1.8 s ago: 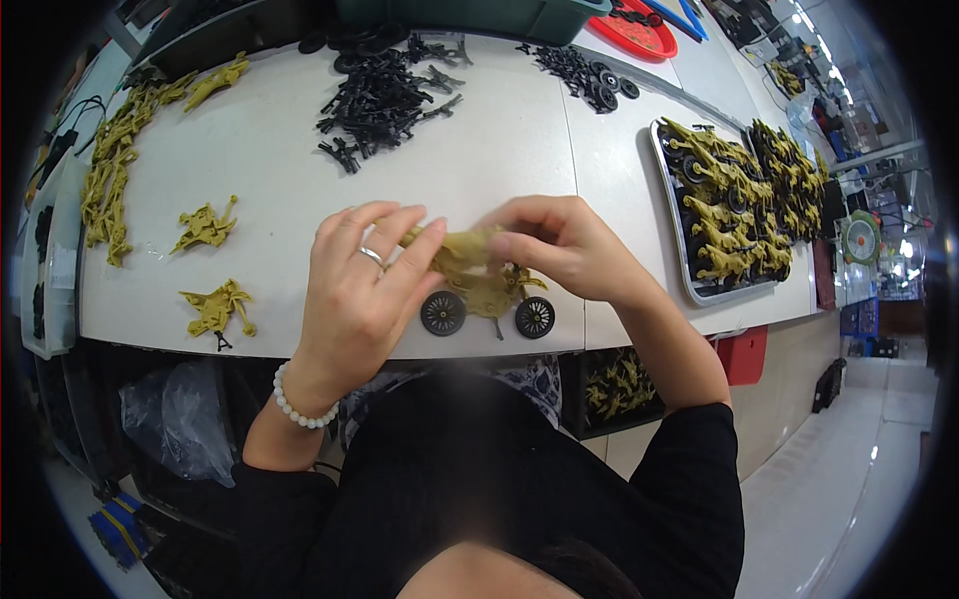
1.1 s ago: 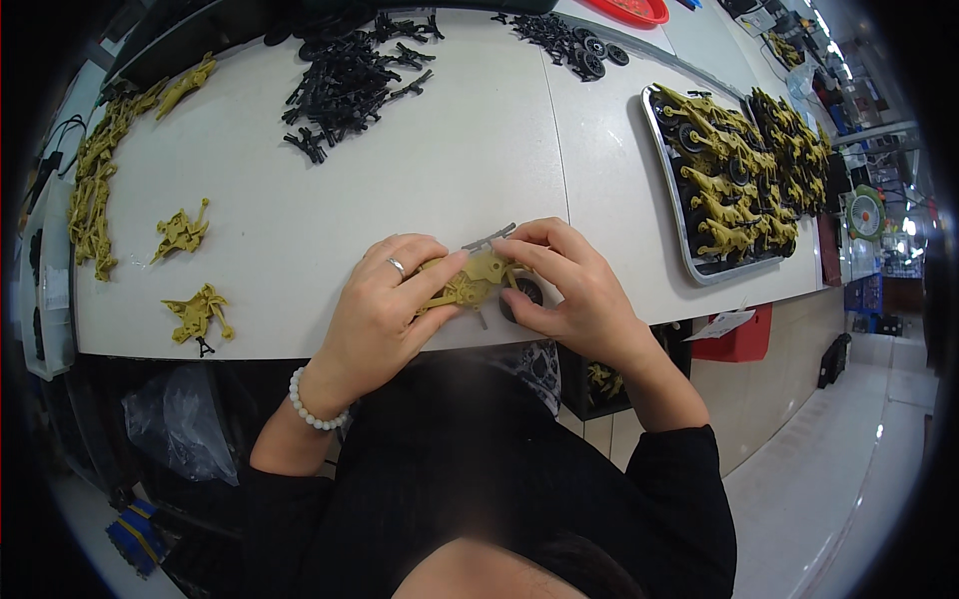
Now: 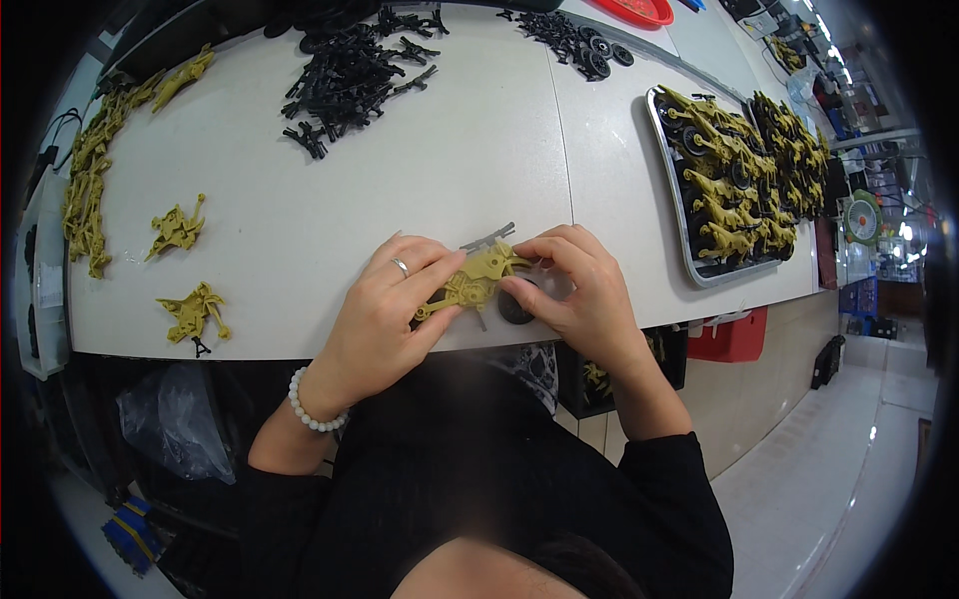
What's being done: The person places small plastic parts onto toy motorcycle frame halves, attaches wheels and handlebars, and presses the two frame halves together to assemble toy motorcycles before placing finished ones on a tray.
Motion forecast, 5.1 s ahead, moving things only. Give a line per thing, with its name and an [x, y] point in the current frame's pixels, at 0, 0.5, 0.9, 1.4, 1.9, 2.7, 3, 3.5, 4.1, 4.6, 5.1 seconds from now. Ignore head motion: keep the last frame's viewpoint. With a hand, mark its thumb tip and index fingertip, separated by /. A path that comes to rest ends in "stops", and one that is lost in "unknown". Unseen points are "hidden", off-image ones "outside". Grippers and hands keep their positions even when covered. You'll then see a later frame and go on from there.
yellow motorcycle frame half: [474, 279] [470, 282] [467, 283] [472, 276] [468, 278] [467, 280] [472, 313] [477, 271] [480, 276] [480, 276] [489, 266]
yellow motorcycle half with black wheels and handlebar: [479, 289] [475, 290] [473, 290] [476, 285] [473, 286] [473, 286] [476, 311] [470, 277] [468, 278] [466, 278] [477, 267]
left hand: [448, 311]/[462, 256] [441, 311]/[454, 257] [435, 308]/[445, 261] [450, 318]/[451, 261] [443, 312]/[446, 265] [449, 316]/[452, 266] [426, 269]/[465, 263] [402, 233]/[484, 227] [394, 238]/[488, 218] [400, 240]/[497, 217] [485, 292]/[485, 225]
right hand: [510, 282]/[523, 252] [511, 291]/[522, 260] [498, 308]/[519, 264] [510, 283]/[520, 247] [502, 304]/[514, 241] [480, 274]/[501, 241] [492, 285]/[502, 254] [477, 329]/[507, 218] [501, 307]/[484, 245] [506, 299]/[490, 248] [504, 299]/[489, 223]

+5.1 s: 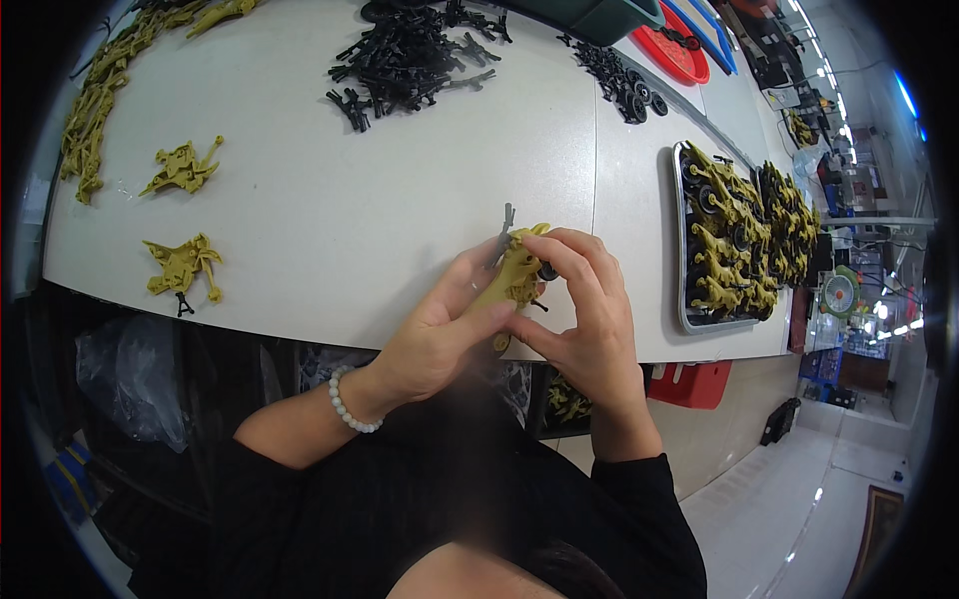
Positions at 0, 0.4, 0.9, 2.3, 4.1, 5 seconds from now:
yellow motorcycle frame half: [512, 280] [517, 295] [516, 305] [509, 314] [504, 308] [482, 271]
yellow motorcycle half with black wheels and handlebar: [509, 280] [515, 290] [515, 298] [510, 306] [505, 302] [487, 269]
left hand: [508, 305]/[513, 239] [508, 319]/[516, 248] [517, 327]/[522, 270] [496, 336]/[500, 292] [503, 335]/[495, 326] [474, 294]/[491, 274]
right hand: [517, 315]/[527, 239] [519, 287]/[535, 232] [524, 297]/[543, 260] [534, 321]/[537, 279] [524, 317]/[519, 296] [506, 316]/[527, 286]

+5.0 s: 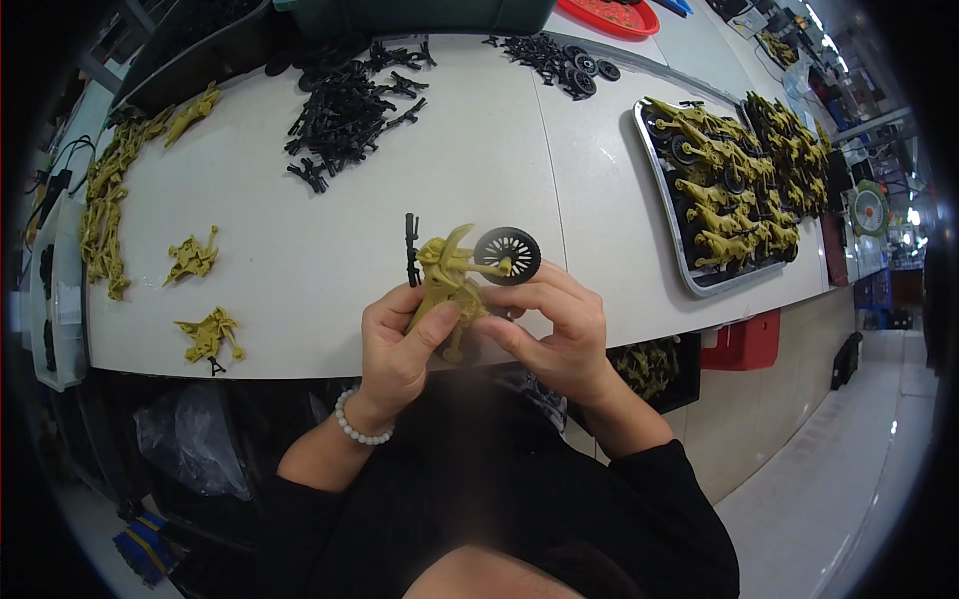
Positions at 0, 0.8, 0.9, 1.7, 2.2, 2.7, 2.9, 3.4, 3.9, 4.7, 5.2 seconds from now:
yellow motorcycle frame half: [447, 288] [445, 285] [447, 288] [439, 287] [445, 281] [442, 275] [441, 273] [446, 284] [457, 294] [480, 329] [450, 291]
yellow motorcycle half with black wheels and handlebar: [451, 285] [448, 282] [450, 285] [443, 284] [448, 279] [447, 275] [445, 273] [449, 281] [460, 291] [480, 320] [455, 291]
left hand: [443, 310]/[459, 287] [455, 311]/[462, 288] [452, 312]/[460, 289] [441, 314]/[453, 289] [436, 306]/[460, 287] [425, 294]/[459, 285] [422, 293]/[453, 292] [450, 308]/[466, 289] [457, 315]/[468, 292] [493, 350]/[489, 331] [434, 291]/[464, 293]
right hand: [479, 323]/[490, 291] [478, 308]/[485, 290] [477, 310]/[486, 290] [461, 319]/[462, 277] [457, 321]/[461, 269] [454, 322]/[471, 276] [453, 316]/[469, 284] [466, 320]/[476, 283] [488, 322]/[499, 256] [488, 342]/[493, 300] [480, 340]/[492, 287]

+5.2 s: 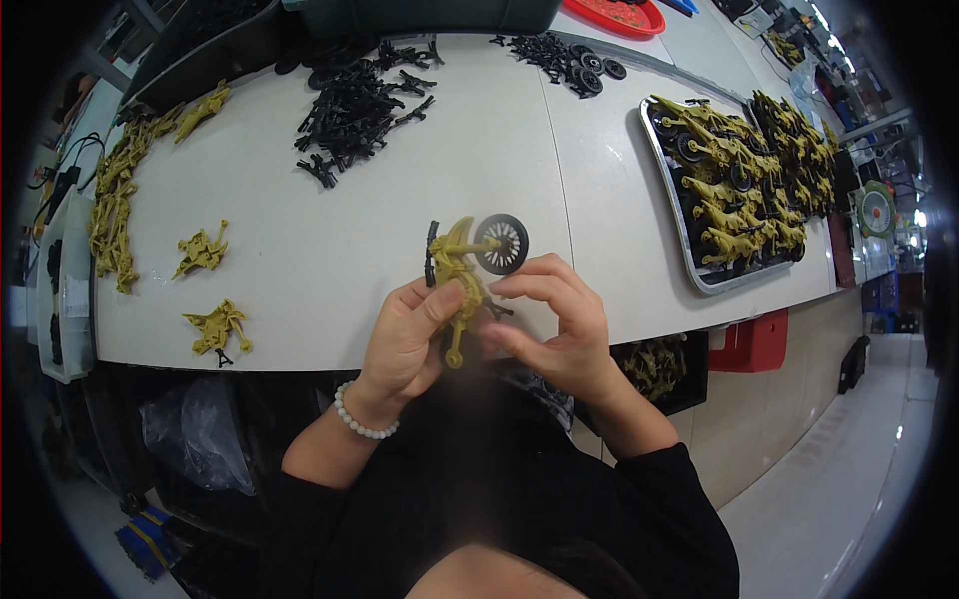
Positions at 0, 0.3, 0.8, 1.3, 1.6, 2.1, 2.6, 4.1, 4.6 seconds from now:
yellow motorcycle frame half: [458, 285] [464, 287] [452, 295] [460, 289] [457, 285] [462, 284] [459, 307] [469, 317] [478, 291]
yellow motorcycle half with black wheels and handlebar: [463, 285] [467, 287] [459, 295] [464, 289] [460, 285] [464, 284] [460, 313] [463, 321] [481, 297]
left hand: [443, 284]/[473, 286] [446, 276]/[483, 292] [432, 260]/[470, 279] [449, 274]/[478, 292] [451, 284]/[475, 291] [452, 281]/[477, 286] [438, 262]/[494, 290] [454, 285]/[485, 302] [475, 319]/[481, 299]
right hand: [488, 333]/[500, 280] [492, 307]/[490, 289] [484, 300]/[481, 281] [490, 303]/[486, 285] [489, 303]/[486, 285] [524, 302]/[538, 249] [496, 314]/[472, 287] [495, 315]/[460, 279] [492, 308]/[489, 281]

